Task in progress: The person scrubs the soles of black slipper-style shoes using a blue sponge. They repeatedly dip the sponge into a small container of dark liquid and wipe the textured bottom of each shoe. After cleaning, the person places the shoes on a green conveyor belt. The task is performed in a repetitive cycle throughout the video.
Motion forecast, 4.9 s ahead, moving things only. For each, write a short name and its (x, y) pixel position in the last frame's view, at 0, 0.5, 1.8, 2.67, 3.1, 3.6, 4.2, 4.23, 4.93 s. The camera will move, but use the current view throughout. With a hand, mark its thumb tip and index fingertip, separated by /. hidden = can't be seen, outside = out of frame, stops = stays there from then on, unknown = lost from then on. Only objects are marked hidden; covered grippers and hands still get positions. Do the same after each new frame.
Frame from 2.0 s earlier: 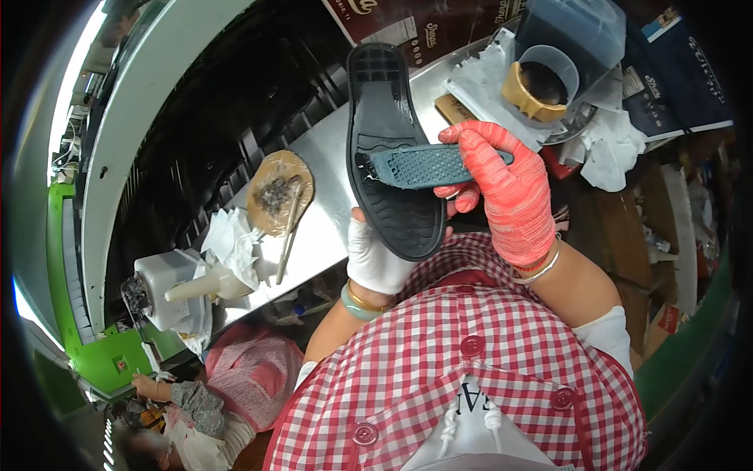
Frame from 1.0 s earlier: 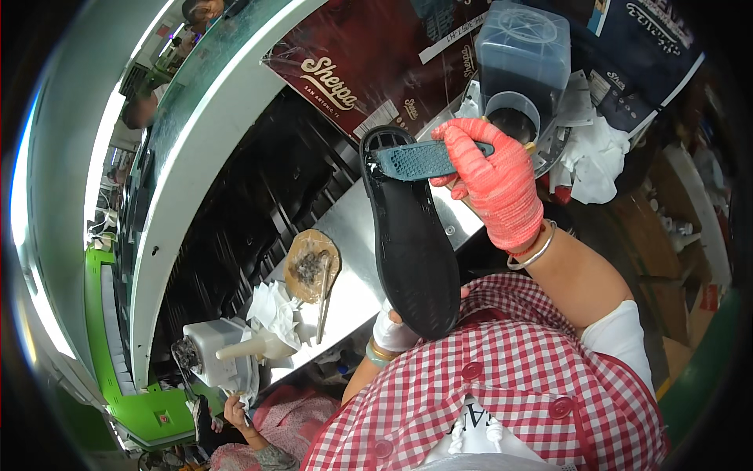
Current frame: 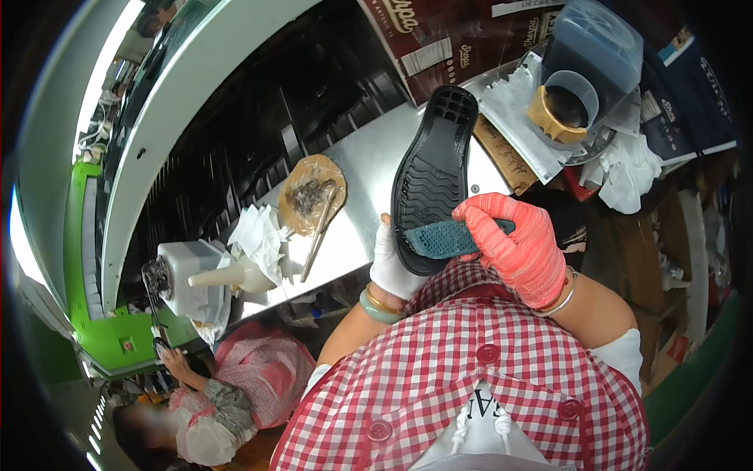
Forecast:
blue scrubbing brush: (449, 238) (411, 260) (399, 212) (462, 186) (396, 225) (499, 115) (492, 110) (495, 114) (506, 148)
black shoe sole: (433, 180) (450, 204) (420, 210) (416, 209) (415, 209) (381, 191) (313, 248) (313, 251) (351, 242)
left hand: (372, 213)/(432, 202) (371, 214)/(416, 203) (360, 240)/(377, 193) (368, 260)/(376, 194) (350, 187)/(383, 202) (288, 250)/(353, 200) (252, 255)/(222, 183) (257, 265)/(220, 192) (298, 205)/(276, 139)
right hand: (471, 219)/(460, 217) (425, 238)/(416, 236) (396, 186)/(401, 189) (482, 176)/(475, 174) (436, 248)/(416, 236) (594, 133)/(536, 106) (547, 112)/(521, 101) (546, 113)/(521, 103) (557, 129)/(533, 125)

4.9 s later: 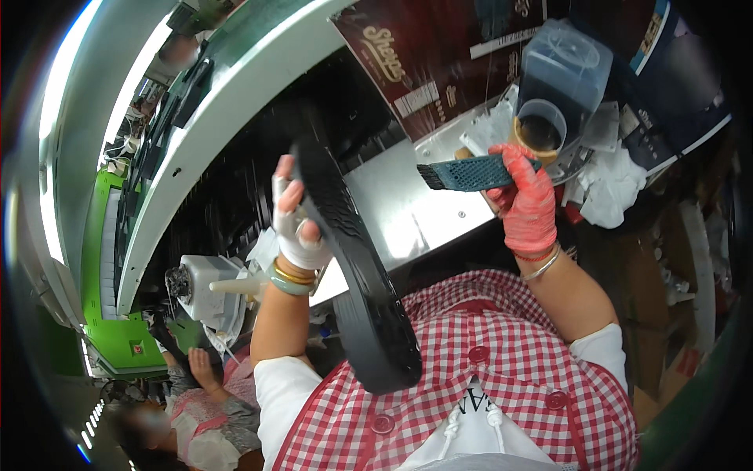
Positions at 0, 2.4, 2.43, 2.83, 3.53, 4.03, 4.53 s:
blue scrubbing brush: (473, 174) (531, 153) (534, 151) (552, 131) (557, 131) (556, 136) (453, 189)
black shoe sole: (353, 261) outside outside outside outside hidden hidden
black shoe sole: hidden (325, 161) (351, 173) (415, 219) (431, 184) (430, 195) (424, 200)
left hand: (304, 219)/(289, 170) (318, 251)/(276, 213) (348, 261)/(308, 224) (373, 242)/(398, 232) (401, 208)/(431, 194) (394, 210)/(433, 200) (372, 217)/(424, 202)
right hand: (515, 153)/(497, 152) (567, 158)/(559, 149) (570, 152)/(563, 144) (566, 118)/(562, 115) (568, 111)/(565, 111) (576, 116)/(571, 120) (479, 164)/(469, 165)

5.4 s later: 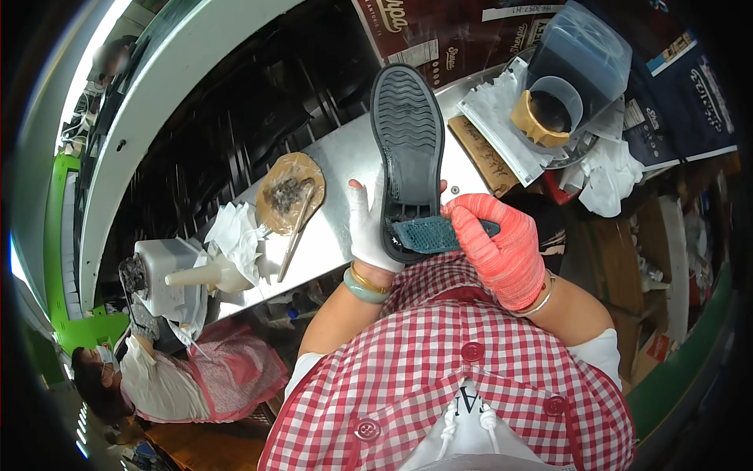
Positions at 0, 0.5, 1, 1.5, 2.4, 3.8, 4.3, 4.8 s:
blue scrubbing brush: (435, 234) (432, 250) (408, 257) (405, 259) (575, 118) (469, 151) (500, 114) (477, 161)
black shoe sole: (409, 162) (433, 180) (446, 219) (440, 250) (369, 185) (438, 151) (443, 159) (436, 165)
left hand: (344, 183)/(407, 158) (358, 179)/(426, 166) (376, 178)/(446, 196) (381, 174)/(441, 205) (309, 197)/(355, 177) (391, 201)/(445, 171) (396, 230)/(450, 193) (387, 222)/(442, 191)
right hand: (457, 218)/(449, 211) (448, 235)/(441, 224) (401, 234)/(403, 235) (403, 238)/(401, 235) (592, 106)/(587, 104) (503, 142)/(486, 136) (532, 102)/(514, 93) (510, 137)/(490, 137)

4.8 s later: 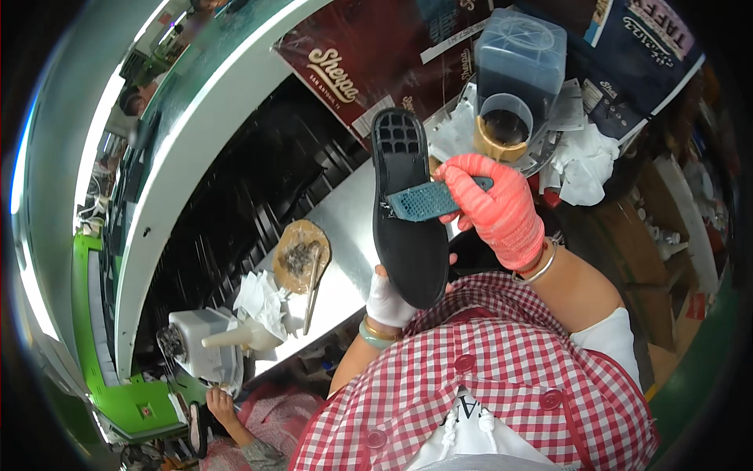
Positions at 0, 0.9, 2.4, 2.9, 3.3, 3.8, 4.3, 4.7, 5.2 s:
blue scrubbing brush: (431, 200) (408, 281) (373, 256) (429, 243) (354, 268) (400, 248) (508, 169) (487, 174) (488, 175)
black shoe sole: (408, 210) (415, 223) (385, 254) (381, 255) (400, 262) (391, 252) (291, 53) (269, 0) (269, 0)
black shoe sole: hidden hidden hidden hidden hidden hidden (109, 163) (109, 163) (146, 124)
left hand: (373, 268)/(423, 229) (352, 251)/(400, 227) (327, 241)/(354, 250) (326, 239)/(351, 255) (339, 239)/(366, 247) (327, 251)/(366, 257) (203, 110)/(246, 65) (211, 85)/(213, 70) (157, 139)/(143, 152)
right hand: (452, 172)/(438, 176) (421, 263)/(412, 261) (365, 238)/(370, 239) (434, 218)/(435, 221) (392, 281)/(375, 264) (438, 269)/(424, 251) (518, 203)/(526, 180) (512, 204)/(515, 183) (511, 198)/(514, 182)

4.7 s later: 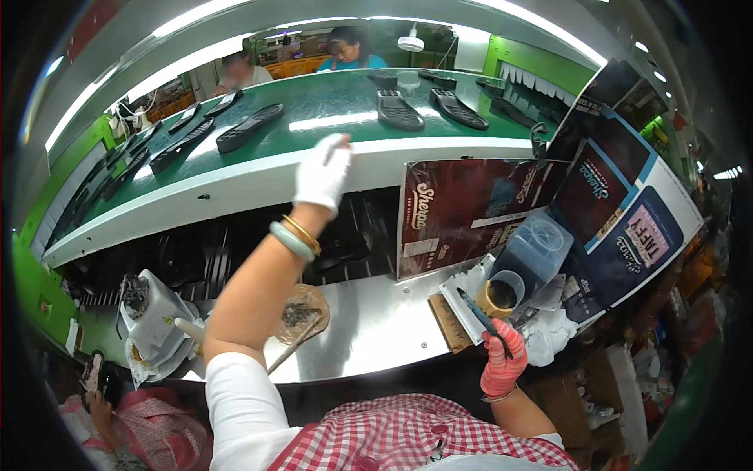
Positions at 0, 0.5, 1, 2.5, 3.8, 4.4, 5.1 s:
blue scrubbing brush: (482, 318) (482, 319) (520, 295) (440, 325) (409, 362) (384, 362) (453, 349)
black shoe sole: (249, 127) (255, 117) (344, 200) (417, 320) (414, 338) (400, 366) (404, 347)
left hand: (343, 149)/(348, 138) (249, 134)/(226, 130) (305, 278)/(286, 227) (365, 321)/(414, 326) (378, 312)/(425, 331) (380, 313)/(414, 351) (373, 316)/(403, 337)
right hand: (491, 341)/(497, 329) (491, 338)/(496, 329) (535, 288)/(531, 286) (459, 314)/(451, 313) (421, 356)/(411, 349) (382, 349)/(381, 352) (477, 336)/(470, 337)

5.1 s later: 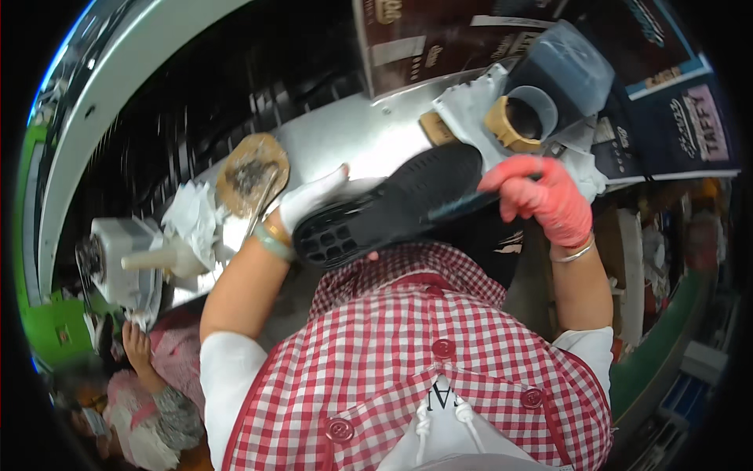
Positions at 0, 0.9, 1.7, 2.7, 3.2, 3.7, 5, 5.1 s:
blue scrubbing brush: (468, 203) (548, 131) (444, 159) (447, 169) (438, 186) (436, 175) (312, 218) (307, 213)
black shoe sole: (392, 205) (379, 167) (408, 142) (406, 148) (400, 152) (403, 153) (346, 210) (340, 207)
left hand: (340, 158)/(393, 179) (327, 184)/(377, 181) (360, 186)/(420, 163) (360, 197)/(416, 176) (342, 184)/(406, 171) (349, 187)/(407, 174) (314, 175)/(353, 196) (306, 171)/(343, 194)
right hand: (507, 186)/(494, 185) (571, 120)/(560, 120) (479, 146)/(459, 140) (481, 152)/(460, 150) (475, 164)/(454, 165) (471, 153)/(450, 155) (316, 195)/(317, 196) (311, 191)/(313, 192)

